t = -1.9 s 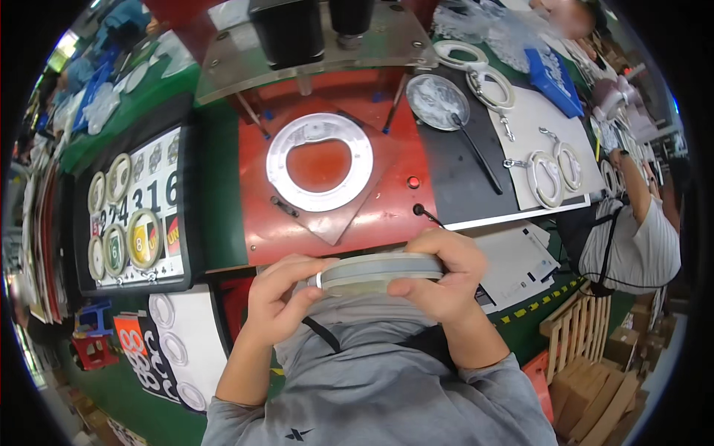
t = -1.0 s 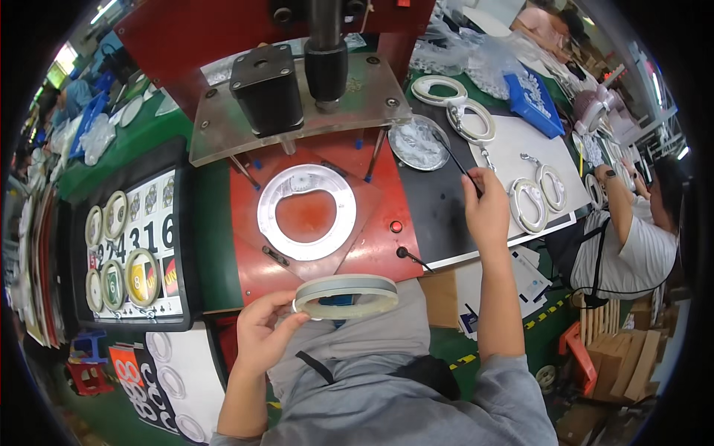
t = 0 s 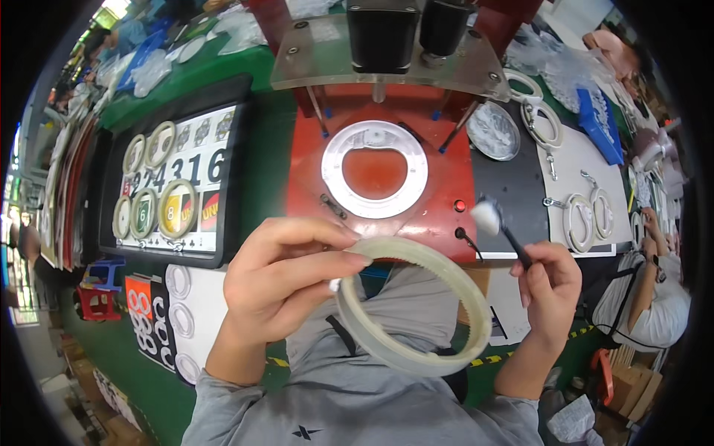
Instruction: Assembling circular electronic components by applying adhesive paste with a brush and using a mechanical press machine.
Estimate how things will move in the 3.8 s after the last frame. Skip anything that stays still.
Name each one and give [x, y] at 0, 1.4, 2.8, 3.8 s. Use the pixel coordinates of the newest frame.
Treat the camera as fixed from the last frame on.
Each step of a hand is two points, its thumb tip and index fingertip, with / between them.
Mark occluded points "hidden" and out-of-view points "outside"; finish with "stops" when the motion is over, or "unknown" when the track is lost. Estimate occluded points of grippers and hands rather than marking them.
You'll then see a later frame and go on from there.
translucent toothed ring with metal clasp: [413, 306] [396, 343] [385, 164] [391, 148]
black paste brush: [509, 236] [447, 365] [509, 204] [509, 204]
left hand: [335, 279]/[351, 253] [350, 356]/[370, 360] [352, 172]/[330, 170] [418, 180]/[404, 142]
right hand: [530, 263]/[523, 247] [498, 344]/[485, 340] [366, 213]/[375, 195] unknown

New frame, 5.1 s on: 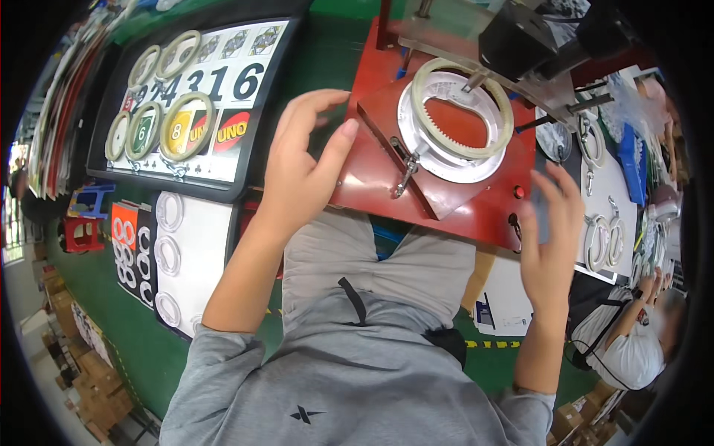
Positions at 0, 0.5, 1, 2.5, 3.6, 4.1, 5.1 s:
translucent toothed ring with metal clasp: [462, 109] [462, 109] [462, 110] [461, 110] [458, 123] [457, 124] [452, 127]
left hand: [355, 133]/[347, 100] [344, 139]/[342, 112] [398, 154]/[411, 125] [417, 166]/[420, 155] [395, 176]/[410, 145] [419, 113]/[414, 91] [422, 104]/[430, 91]
right hand: [530, 206]/[536, 178] [487, 243]/[521, 191] [507, 176]/[509, 145] [468, 165]/[468, 143] [451, 178]/[453, 157] [448, 176]/[452, 156] [458, 125]/[492, 94]

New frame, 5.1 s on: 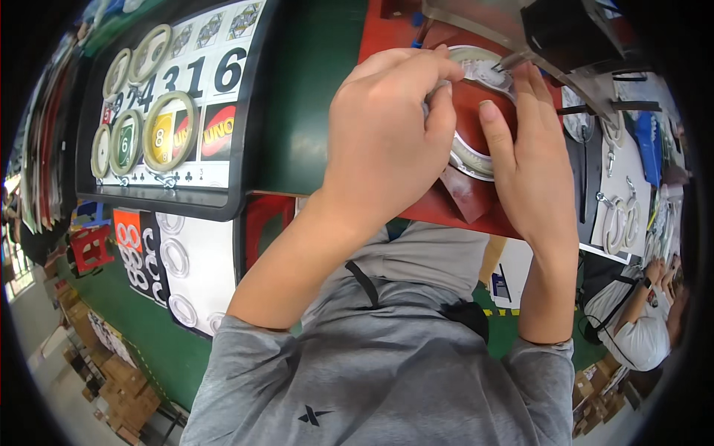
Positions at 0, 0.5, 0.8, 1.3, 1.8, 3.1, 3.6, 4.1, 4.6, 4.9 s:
translucent toothed ring with metal clasp: [477, 109] [491, 108] [462, 105] [482, 154] [523, 248] hidden hidden hidden [640, 190] [640, 190]
white plastic ring housing: [477, 114] [477, 114] [477, 114] [485, 157] [520, 246] hidden hidden hidden [640, 190] [640, 190]
translucent toothed ring with metal clasp: [170, 132] [170, 132] [170, 132] [170, 132] [170, 132] [170, 132] [170, 132] [170, 132] [170, 132] [191, 117]
white plastic ring housing: hidden hidden hidden hidden hidden [221, 334] [223, 327] [132, 291] [501, 202] [494, 117]
left hand: [444, 84]/[453, 68] [452, 88]/[437, 55] [431, 87]/[410, 59] [432, 165]/[428, 134] [462, 301]/[473, 256] [218, 237]/[217, 237] [227, 305]/[224, 319] [143, 268]/[141, 268] [224, 128]/[213, 109] [174, 143]/[159, 142]

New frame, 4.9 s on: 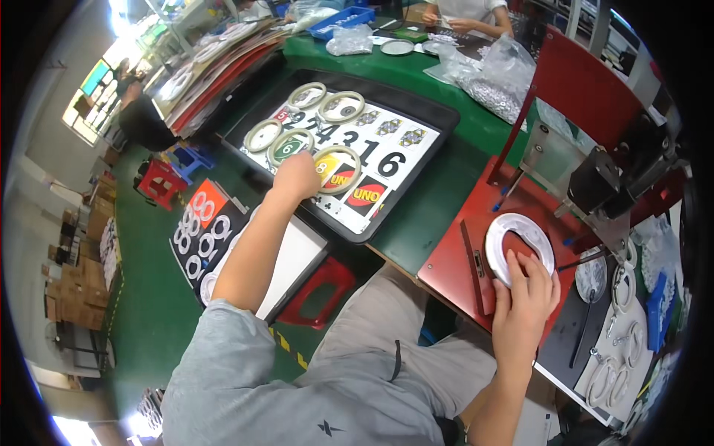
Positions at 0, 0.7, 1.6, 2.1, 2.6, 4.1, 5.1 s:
black paste brush: [582, 330] [582, 330] [582, 330] [580, 316] [595, 276] [514, 329] [590, 323]
translucent toothed ring with metal clasp: [336, 169] [446, 251] [483, 354] [471, 316] [470, 314] [476, 360] [468, 352]
left hand: [315, 176]/[304, 167] [410, 235]/[412, 206] [434, 347]/[452, 323] [437, 309]/[451, 287] [437, 307]/[453, 287] [450, 303]/[475, 295] [437, 326]/[464, 322]
right hand: [504, 286]/[512, 256] [485, 333]/[505, 288] [498, 359]/[517, 347] [577, 333]/[587, 333] [594, 292]/[596, 292] [535, 374]/[543, 354] [583, 358]/[582, 347]

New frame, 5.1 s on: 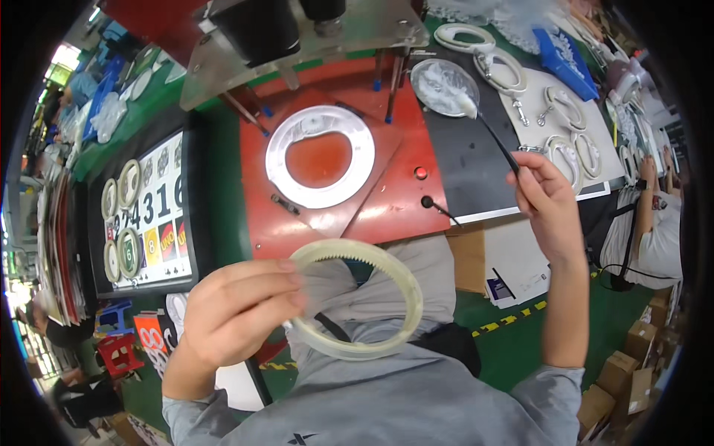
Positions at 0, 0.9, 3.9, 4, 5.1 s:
black paste brush: [491, 136] [473, 133] stops
translucent toothed ring with metal clasp: [355, 299] [324, 205] [330, 136] [330, 136] [320, 139]
left hand: [291, 310]/[298, 294] [274, 228]/[262, 204] [264, 211]/[248, 189] [264, 211]/[248, 189] [287, 205]/[280, 188]
right hand: [518, 175]/[507, 163] [357, 240]/[353, 213] [439, 196]/[431, 165] [439, 198]/[433, 165] [374, 169]/[356, 148]

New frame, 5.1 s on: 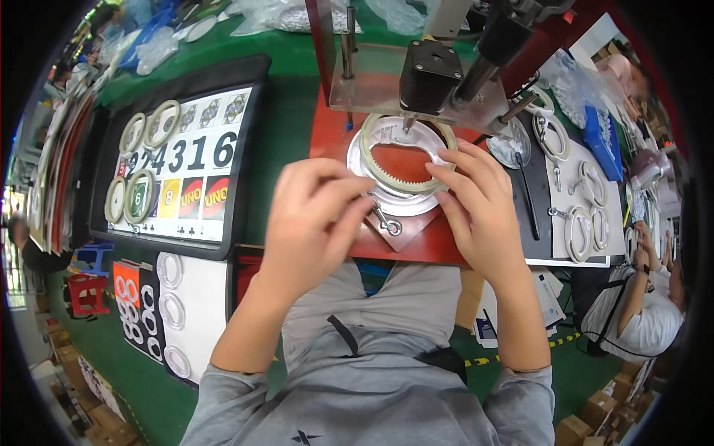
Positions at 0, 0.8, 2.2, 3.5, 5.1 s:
translucent toothed ring with metal clasp: [408, 152] [400, 155] [407, 155] [404, 165] [389, 165]
left hand: [359, 202]/[360, 184] [371, 209]/[372, 202] [358, 228]/[372, 198] [365, 157]/[374, 145] [368, 169]/[358, 164]
right hand: [444, 196]/[438, 172] [428, 199]/[416, 183] [425, 207]/[417, 188] [420, 195]/[419, 163] unknown

